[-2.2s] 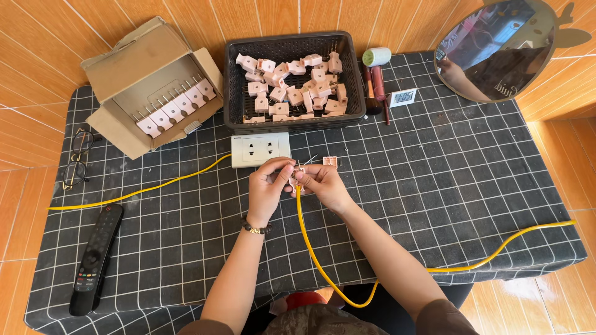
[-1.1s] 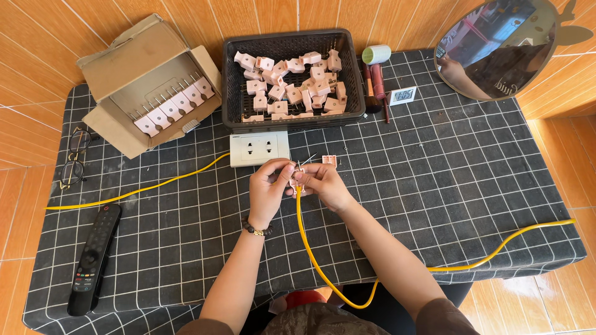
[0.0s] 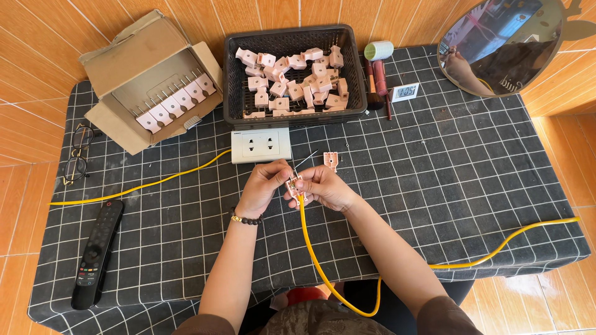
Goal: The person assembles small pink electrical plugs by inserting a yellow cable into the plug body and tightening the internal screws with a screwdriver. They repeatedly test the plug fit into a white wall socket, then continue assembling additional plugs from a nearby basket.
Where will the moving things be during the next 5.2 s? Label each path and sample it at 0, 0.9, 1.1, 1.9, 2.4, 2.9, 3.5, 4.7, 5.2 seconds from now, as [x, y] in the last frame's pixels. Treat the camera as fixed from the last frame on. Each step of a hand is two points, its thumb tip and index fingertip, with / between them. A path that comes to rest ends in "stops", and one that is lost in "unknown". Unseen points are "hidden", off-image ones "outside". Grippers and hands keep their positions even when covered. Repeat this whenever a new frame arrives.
pink plug body with metal prongs: [297, 189] [302, 167] [311, 159] [335, 143] [313, 158] [312, 157] [312, 156] [335, 209] [333, 171]
pink plug cover: [331, 159] [331, 159] [326, 159] [306, 160] [311, 158] [311, 157] [311, 157] [335, 210] [333, 171]
yellow plug cable: [369, 315] [359, 299] [360, 299] [361, 289] [357, 293] [355, 292] [354, 291] outside [384, 308]
left hand: [289, 168]/[293, 177] [302, 177]/[300, 154] [294, 165]/[299, 150] [309, 176]/[305, 144] [309, 168]/[313, 152] [307, 168]/[313, 151] [313, 175]/[308, 141] [340, 168]/[341, 154] [312, 153]/[316, 152]
right hand: [295, 183]/[286, 185] [299, 162]/[293, 161] [308, 155]/[301, 153] [334, 138]/[327, 138] [311, 154]/[307, 150] [312, 162]/[307, 146] [302, 166]/[301, 147] [332, 214]/[331, 205] [328, 176]/[325, 173]

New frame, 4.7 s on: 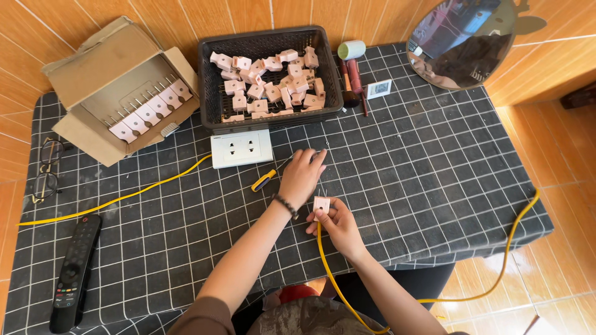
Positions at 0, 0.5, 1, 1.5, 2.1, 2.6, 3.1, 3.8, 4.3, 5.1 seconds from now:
pink plug body with metal prongs: [321, 206] [317, 168] [296, 153] [294, 154] [289, 154] [292, 156] [301, 160] [309, 144] [326, 136] [324, 136]
pink plug cover: [321, 206] [317, 168] [297, 153] [294, 154] [289, 154] [292, 156] [300, 160] [309, 144] [326, 136] [325, 136]
yellow plug cable: [382, 331] [374, 296] [359, 272] [357, 268] [356, 271] [358, 276] [362, 279] [364, 267] stops
yellow-handled screwdriver: [272, 174] [272, 174] [272, 174] [272, 174] [272, 174] [272, 174] [272, 174] [272, 167] [281, 163] [293, 168]
left hand: [324, 165]/[324, 151] [295, 152]/[299, 151] [291, 155]/[293, 153] [296, 157]/[293, 145] [289, 154]/[289, 146] [292, 155]/[290, 146] [300, 159]/[299, 149] [277, 164]/[269, 165] [269, 158]/[269, 158] [291, 166]/[288, 164]
right hand: [319, 210]/[317, 202] [313, 173]/[309, 171] [293, 159]/[292, 148] [292, 164]/[291, 146] [327, 147]/[330, 140] [301, 148]/[301, 149] [302, 156]/[301, 160] [308, 147]/[301, 144] [327, 140]/[321, 134] [324, 143]/[323, 134]

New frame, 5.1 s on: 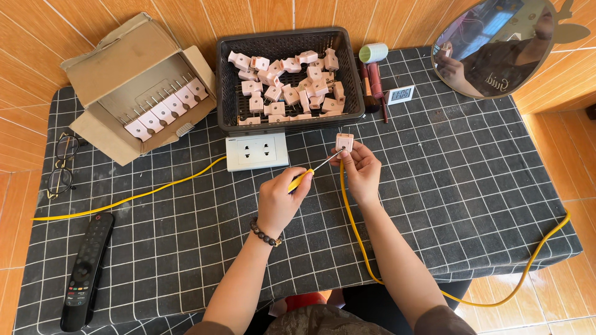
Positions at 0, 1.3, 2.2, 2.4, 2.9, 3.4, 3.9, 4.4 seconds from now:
pink plug body with metal prongs: [345, 143] [338, 145] [338, 146] [337, 146] [337, 145] [340, 144] [340, 144] [363, 145]
yellow-handled screwdriver: [308, 174] [309, 169] [310, 167] [309, 167] [308, 168] [312, 169] [310, 169] [296, 167]
left hand: [310, 175]/[307, 172] [305, 174]/[312, 161] [307, 173]/[313, 159] [306, 173]/[311, 159] [305, 176]/[316, 166] [310, 179]/[320, 174] [311, 177]/[314, 165] [300, 167]/[302, 160]
right hand: [344, 151]/[343, 141] [339, 154]/[345, 144] [338, 154]/[343, 145] [338, 154]/[342, 145] [339, 154]/[344, 144] [341, 153]/[346, 143] [341, 153]/[348, 142] [361, 137]/[348, 135]

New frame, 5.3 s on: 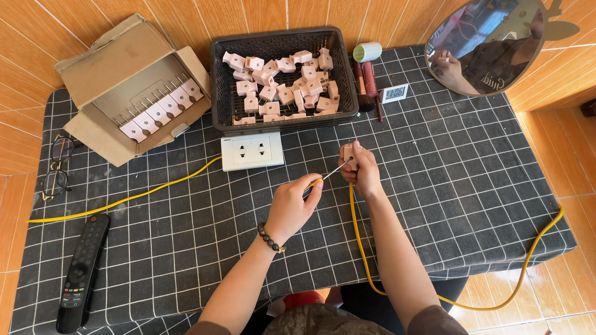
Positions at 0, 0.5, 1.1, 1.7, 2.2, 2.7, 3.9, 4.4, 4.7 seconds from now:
pink plug body with metal prongs: [350, 155] [346, 153] [349, 154] [346, 155] [340, 156] [332, 153] [232, 166] [267, 164] [291, 168]
pink plug cover: [349, 156] [345, 154] [349, 155] [345, 156] [339, 157] [331, 154] [232, 166] [267, 164] [291, 168]
yellow plug cable: [384, 294] [381, 293] [380, 291] [378, 294] [383, 293] [376, 282] [408, 204] [419, 208] [442, 235]
yellow-handled screwdriver: [318, 181] [305, 183] [316, 191] [316, 191] [307, 180] [207, 199] [199, 216] stops
white wall socket with yellow cord: [251, 151] [251, 151] [251, 151] [251, 151] [251, 151] [251, 151] [254, 151] [297, 169] [304, 170]
left hand: [319, 184]/[322, 179] [312, 180]/[318, 174] [319, 183]/[332, 182] [320, 184]/[332, 177] [311, 186]/[314, 179] [221, 207]/[216, 194] [242, 173]/[235, 154] [267, 167]/[261, 154] [298, 172]/[293, 159]
right hand: [357, 139]/[341, 156] [341, 151]/[341, 156] [343, 152]/[341, 151] [338, 153]/[336, 151] [331, 152]/[336, 150] [328, 161]/[331, 149] [273, 153]/[287, 150] [320, 171]/[326, 166] [323, 173]/[328, 170]

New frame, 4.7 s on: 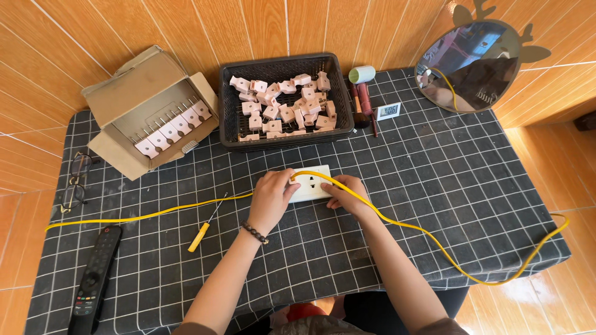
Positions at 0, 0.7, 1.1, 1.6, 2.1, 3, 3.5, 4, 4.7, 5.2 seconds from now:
left hand: [299, 185]/[294, 173] [299, 203]/[282, 160] [299, 202]/[283, 160] [300, 202]/[282, 159] [299, 201]/[281, 160] [299, 202]/[289, 168] [299, 202]/[290, 170] [300, 202]/[290, 171] [299, 202]/[283, 160] [299, 201]/[287, 163]
right hand: [323, 186]/[327, 183] [301, 204]/[318, 150] [303, 204]/[315, 153] [303, 203]/[317, 152] [302, 203]/[316, 151] [303, 205]/[308, 164] [302, 204]/[307, 167] [302, 205]/[307, 165] [302, 203]/[316, 151] [303, 203]/[310, 158]

